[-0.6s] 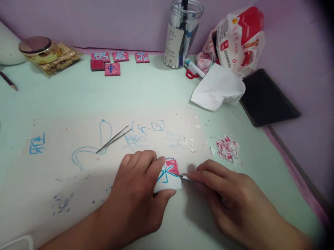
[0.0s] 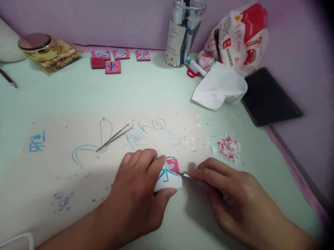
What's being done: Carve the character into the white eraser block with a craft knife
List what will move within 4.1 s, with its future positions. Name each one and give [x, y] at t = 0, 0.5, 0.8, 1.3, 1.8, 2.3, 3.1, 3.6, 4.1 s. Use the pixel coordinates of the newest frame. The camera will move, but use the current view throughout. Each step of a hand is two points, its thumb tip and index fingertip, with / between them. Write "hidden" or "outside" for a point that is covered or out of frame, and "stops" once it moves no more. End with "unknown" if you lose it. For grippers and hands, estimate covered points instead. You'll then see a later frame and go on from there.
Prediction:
silver craft knife: [191, 177] [190, 178] [188, 178] [188, 175] [194, 163] [194, 174] [190, 176] stops
right hand: [210, 185]/[186, 178] [208, 183]/[189, 182] [207, 186]/[190, 180] [200, 181]/[194, 188] [206, 166]/[193, 163] [205, 175]/[188, 169] [196, 176]/[186, 177] [197, 176]/[186, 177] [195, 174]/[187, 178]

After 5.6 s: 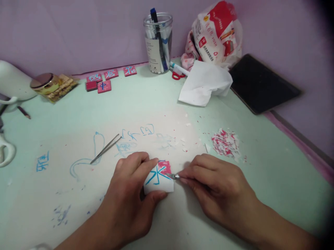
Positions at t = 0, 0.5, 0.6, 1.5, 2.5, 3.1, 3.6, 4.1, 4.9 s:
silver craft knife: [181, 177] [180, 177] [180, 177] [181, 177] [182, 179] [183, 175] [183, 179] [181, 178] [199, 158]
right hand: [188, 175]/[178, 178] [184, 174]/[178, 178] [183, 173]/[177, 177] [185, 175]/[179, 180] [185, 176]/[182, 182] [192, 177]/[187, 186] [192, 178]/[185, 184] [196, 176]/[192, 191] [207, 160]/[198, 164]

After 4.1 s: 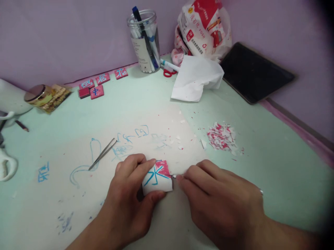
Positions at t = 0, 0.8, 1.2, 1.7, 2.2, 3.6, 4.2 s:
silver craft knife: [177, 177] [193, 155] [186, 161] [181, 172] [185, 183] [178, 176] [177, 176]
left hand: [160, 185]/[158, 164] [157, 187]/[157, 164] [157, 187]/[156, 165] [161, 193]/[159, 160] [162, 188]/[158, 160] [164, 191]/[158, 167] [166, 192]/[156, 171]
right hand: [191, 174]/[189, 188] [201, 157]/[193, 161] [193, 163]/[186, 167] [189, 172]/[179, 173] [189, 184]/[177, 184] [184, 178]/[178, 175] [181, 176]/[178, 179]

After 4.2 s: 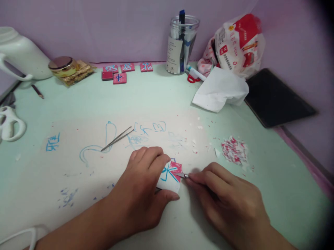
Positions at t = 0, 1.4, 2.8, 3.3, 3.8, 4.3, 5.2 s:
silver craft knife: [190, 177] [190, 175] [187, 172] [189, 171] [198, 171] [189, 172] [195, 170]
right hand: [195, 178]/[191, 180] [194, 175]/[191, 179] [194, 171]/[192, 181] [194, 170]/[189, 175] [205, 171]/[198, 172] [195, 171]/[189, 175] [199, 169]/[192, 168]

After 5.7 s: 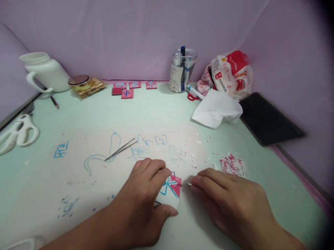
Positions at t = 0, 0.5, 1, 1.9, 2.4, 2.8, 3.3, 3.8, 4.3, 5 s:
left hand: [169, 202]/[173, 181] [170, 203]/[172, 181] [170, 203]/[172, 182] [171, 203]/[172, 183] [173, 204]/[172, 181] [175, 205]/[172, 180] [175, 206]/[173, 182] [176, 207]/[173, 182] [175, 208]/[173, 181] [175, 205]/[171, 183]
right hand: [200, 183]/[192, 184] [198, 184]/[191, 185] [197, 184]/[191, 185] [192, 181]/[192, 191] [193, 181]/[186, 185] [195, 181]/[191, 185] [196, 181]/[191, 185] [194, 182]/[191, 186] [195, 179]/[189, 182] [193, 181]/[189, 185]

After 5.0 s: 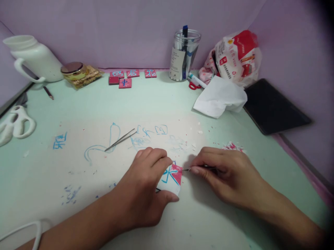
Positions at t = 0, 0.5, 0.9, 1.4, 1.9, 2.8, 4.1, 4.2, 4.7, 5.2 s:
white and pink eraser block with blue character: [170, 179] [176, 169] [157, 169] [152, 174] [152, 181] [151, 191] [151, 196] stops
silver craft knife: [195, 169] [209, 157] [209, 161] [191, 167] [182, 175] [176, 187] [173, 191] [173, 190] [173, 191] [170, 187]
left hand: [176, 192]/[172, 172] [163, 195]/[182, 179] [158, 175]/[163, 160] [159, 190]/[158, 165] [157, 200]/[156, 169] [150, 207]/[158, 180] [144, 207]/[157, 186] [145, 206]/[156, 186] [144, 208]/[156, 188] [144, 207]/[153, 190]
right hand: [194, 169]/[190, 173] [207, 155]/[204, 157] [208, 158]/[203, 163] [192, 167]/[185, 169] [184, 176]/[177, 175] [179, 188]/[172, 186] [177, 195]/[172, 191] [178, 195]/[173, 191] [179, 195]/[172, 192] [175, 186]/[171, 190]

